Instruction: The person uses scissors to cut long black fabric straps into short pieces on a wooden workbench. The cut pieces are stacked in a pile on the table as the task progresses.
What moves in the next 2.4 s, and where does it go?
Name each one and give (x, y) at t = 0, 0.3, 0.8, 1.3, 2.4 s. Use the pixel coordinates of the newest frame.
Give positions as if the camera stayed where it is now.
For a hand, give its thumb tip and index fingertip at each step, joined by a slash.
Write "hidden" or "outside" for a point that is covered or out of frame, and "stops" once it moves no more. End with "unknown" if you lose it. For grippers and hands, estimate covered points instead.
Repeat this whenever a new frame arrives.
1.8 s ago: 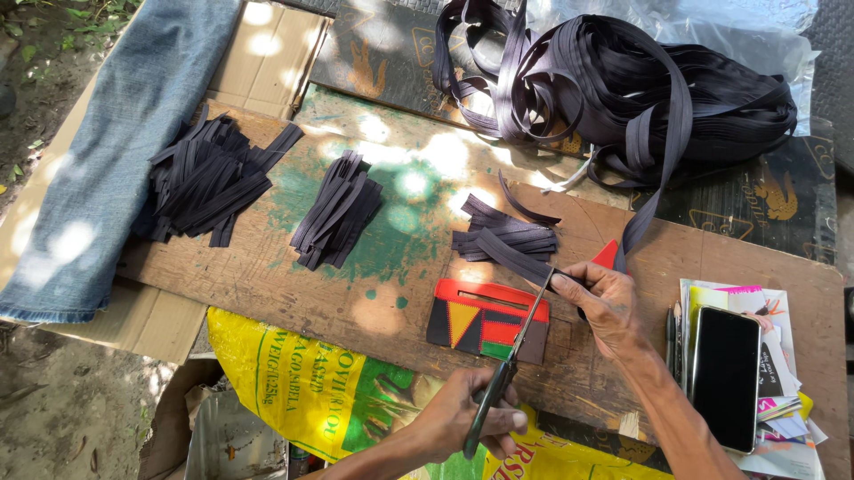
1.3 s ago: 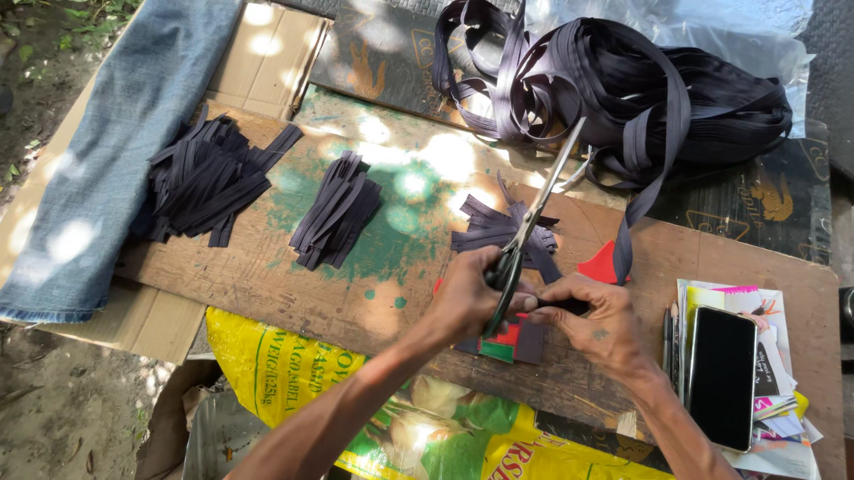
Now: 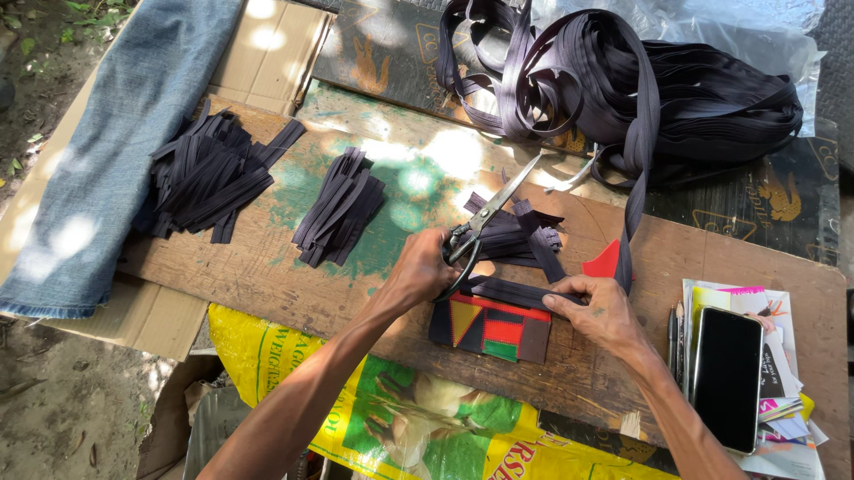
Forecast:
black-handled scissors: (476, 224) (477, 223) (452, 272) (515, 358) (509, 362)
long black fabric strap: (627, 247) (628, 248) (628, 227) stops
left hand: (453, 268)/(455, 258) (454, 269)/(457, 260) (466, 319)/(470, 295) (506, 442)/(513, 401) (509, 420)/(498, 419)
right hand: (547, 300)/(550, 297) (546, 299)/(549, 297) (559, 284)/(559, 281) (559, 282)/(559, 281) (625, 273)/(627, 249)

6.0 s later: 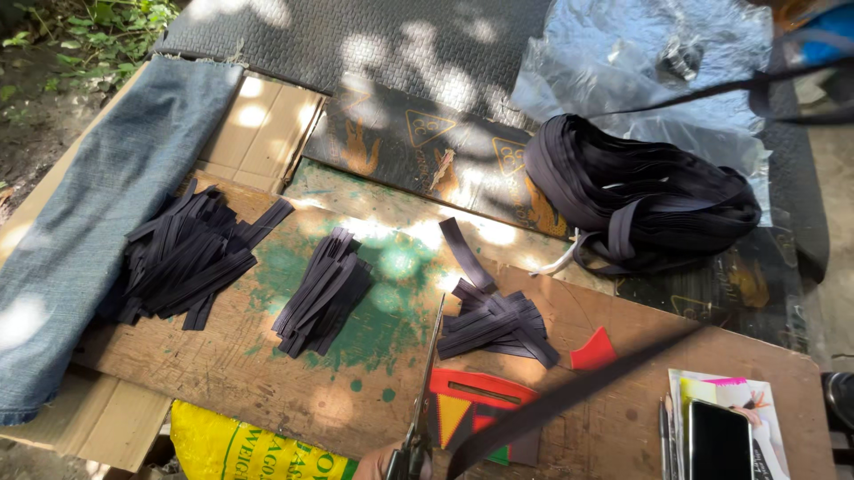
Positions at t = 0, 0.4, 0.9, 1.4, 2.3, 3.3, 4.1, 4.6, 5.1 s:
black-handled scissors: (419, 420) (424, 397) (423, 415) (439, 395) (422, 399) (478, 328) (473, 320) (451, 297) (456, 300)
long black fabric strap: (587, 383) (655, 423) (674, 332) (650, 345) (625, 355) (532, 401) (542, 423) (508, 382) (505, 376)
left hand: (424, 468)/(419, 465) (430, 453)/(429, 450) outside/(434, 458) (460, 468)/(439, 435) (444, 472)/(428, 445) (485, 398)/(465, 373) (475, 398)/(459, 371) (443, 363)/(430, 344) (439, 347)/(438, 335)
right hand: (803, 26)/(851, 15) (594, 251)/(613, 228) (749, 220)/(776, 199) unknown

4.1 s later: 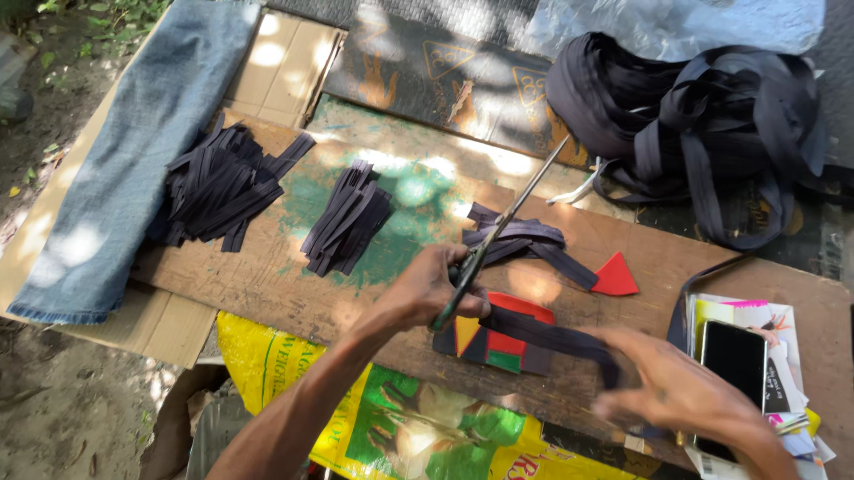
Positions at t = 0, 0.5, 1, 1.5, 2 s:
black-handled scissors: (488, 240) (467, 224) (474, 231) stops
long black fabric strap: (554, 339) (523, 306) stops
left hand: (488, 312)/(474, 289) (459, 286)/(447, 270) (456, 275)/(455, 265) stops
right hand: (597, 419)/(590, 355) (553, 320)/(557, 324) (556, 312)/(557, 309) stops

